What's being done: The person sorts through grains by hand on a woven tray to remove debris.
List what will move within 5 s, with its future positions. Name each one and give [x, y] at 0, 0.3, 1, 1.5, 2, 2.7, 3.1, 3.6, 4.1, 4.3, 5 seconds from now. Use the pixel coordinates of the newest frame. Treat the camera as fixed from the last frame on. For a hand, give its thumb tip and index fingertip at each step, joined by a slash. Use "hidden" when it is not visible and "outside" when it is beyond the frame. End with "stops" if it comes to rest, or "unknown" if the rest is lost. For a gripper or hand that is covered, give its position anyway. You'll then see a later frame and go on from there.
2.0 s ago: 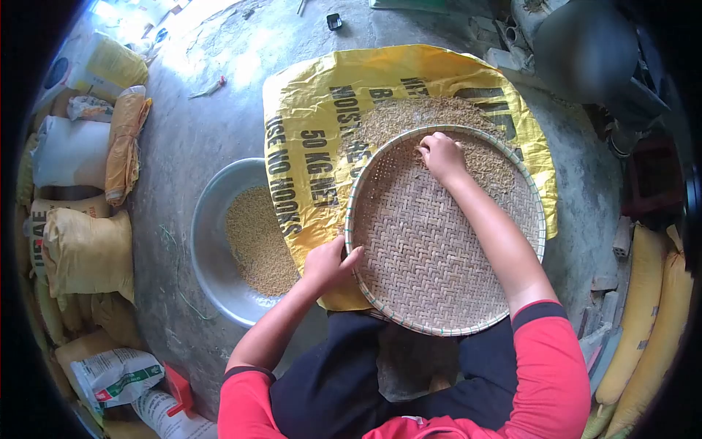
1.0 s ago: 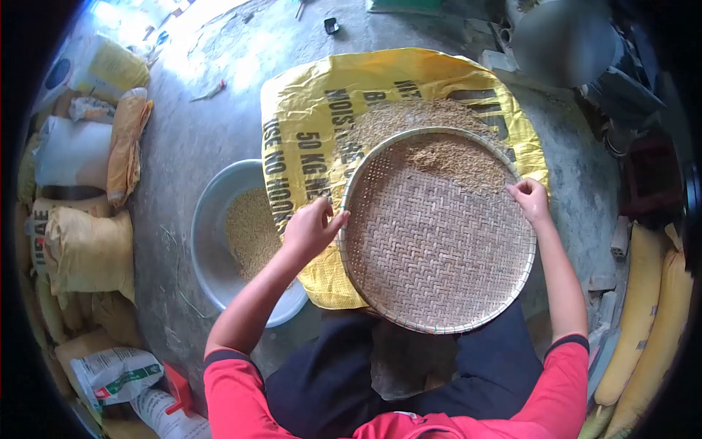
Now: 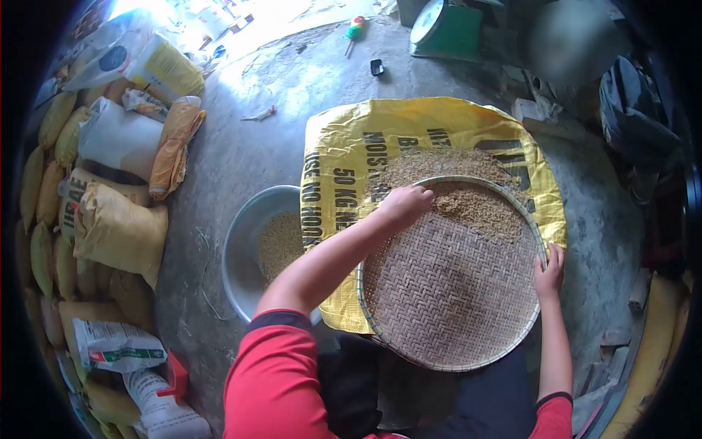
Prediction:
left hand: [424, 203]/[423, 201] [297, 230]/[296, 226] [438, 207]/[436, 198] [440, 213]/[436, 209] [428, 214]/[430, 210] [323, 216]/[319, 215] [428, 206]/[439, 199] [416, 208]/[419, 201] [286, 251]/[287, 247] [266, 273]/[269, 270] [296, 215]/[296, 208]

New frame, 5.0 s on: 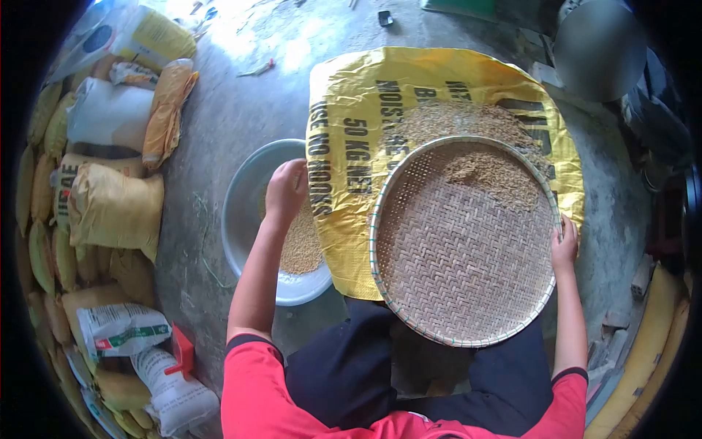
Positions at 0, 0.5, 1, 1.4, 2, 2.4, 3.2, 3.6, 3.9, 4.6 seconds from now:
left hand: [303, 171]/[302, 163] [452, 169]/[457, 164] [449, 168]/[447, 163] [306, 213]/[305, 209] [335, 160]/[330, 163] [473, 174]/[467, 169] [334, 188]/[337, 184] [290, 192]/[288, 187] [411, 166]/[415, 153] [464, 172]/[463, 168]

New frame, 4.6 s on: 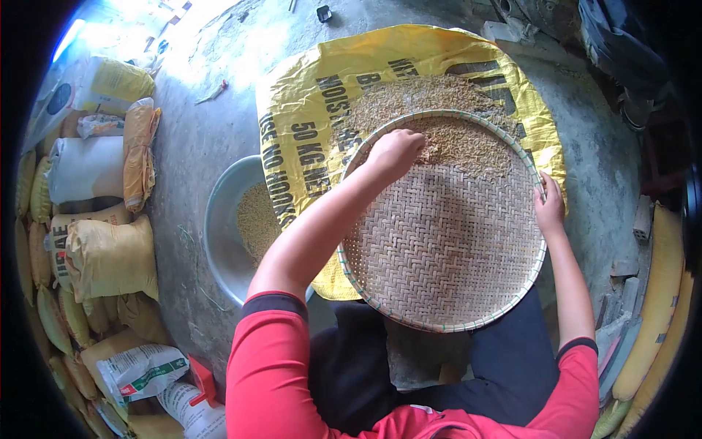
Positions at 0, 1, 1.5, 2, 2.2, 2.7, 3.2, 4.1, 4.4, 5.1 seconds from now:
left hand: [420, 151]/[418, 147] [357, 173]/[357, 165] [395, 190]/[392, 181] [402, 178]/[400, 170] [403, 177]/[402, 170] [258, 212]/[251, 207] [396, 175]/[392, 168] [390, 168]/[387, 167] [273, 185]/[270, 179] [400, 166]/[399, 156]

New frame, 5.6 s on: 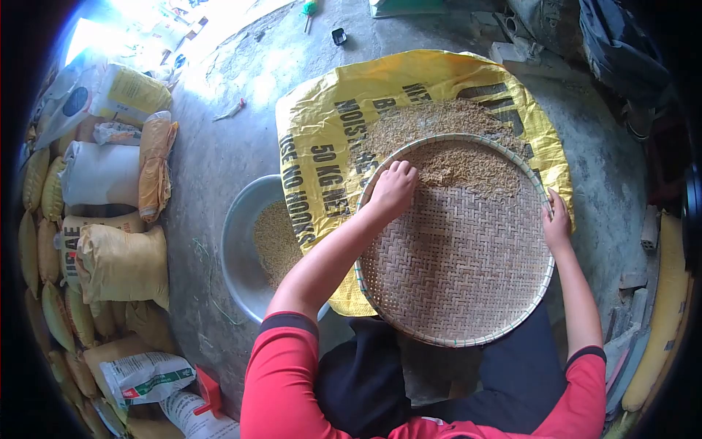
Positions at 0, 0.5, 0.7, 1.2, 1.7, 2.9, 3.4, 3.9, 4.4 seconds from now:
round woven bamboo tray: [454, 240] [454, 239] [453, 239] [455, 240] [454, 240] [453, 240] [465, 234] [467, 209] [459, 195]
left hand: [413, 183]/[411, 177] [280, 231]/[265, 222] [349, 198]/[336, 183] [424, 191]/[423, 183] [420, 185]/[422, 178] [398, 183]/[391, 165] [366, 205]/[352, 205] [349, 180]/[339, 178] [339, 170]/[331, 151]
right hand: [546, 209]/[550, 188] [546, 209]/[551, 188] [546, 209]/[549, 188] [545, 209]/[550, 189] [545, 209]/[549, 189] [546, 207]/[551, 188] [561, 195]/[564, 184] [582, 205]/[588, 194] [577, 187]/[581, 176]

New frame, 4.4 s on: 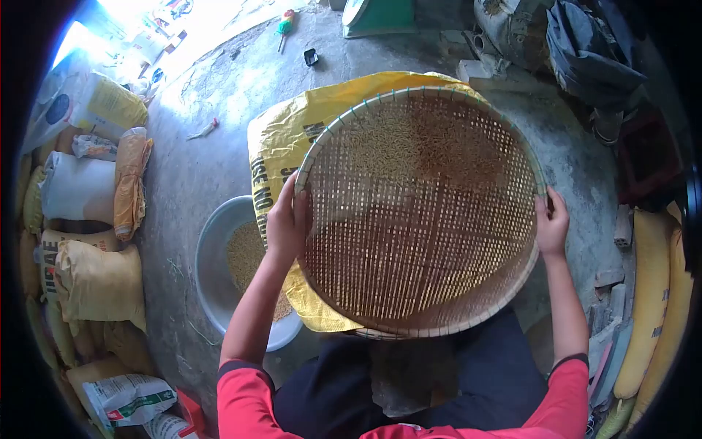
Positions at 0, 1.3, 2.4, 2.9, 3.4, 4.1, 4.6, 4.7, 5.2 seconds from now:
round woven bamboo tray: [420, 212] [410, 252] [400, 256] [406, 253] stops
left hand: [306, 192]/[299, 174] [326, 229]/[318, 218] [328, 234]/[316, 221] stops
right hand: [539, 196]/[543, 185] [407, 197]/[404, 185] [375, 176]/[372, 172] [410, 193]/[414, 187] [321, 200]/[321, 195] [407, 178]/[410, 174] [398, 178]/[400, 178] [364, 182]/[364, 179] [393, 180]/[395, 174]

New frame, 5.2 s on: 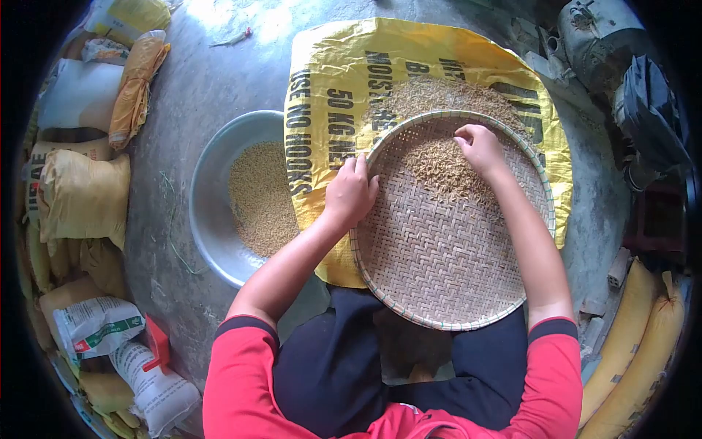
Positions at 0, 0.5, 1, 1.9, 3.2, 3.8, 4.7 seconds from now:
right hand: [456, 139]/[458, 134] [442, 138]/[444, 136] [419, 150]/[414, 140] [448, 147]/[450, 146] [413, 141]/[415, 134] [427, 148]/[426, 138] [410, 157]/[410, 157]

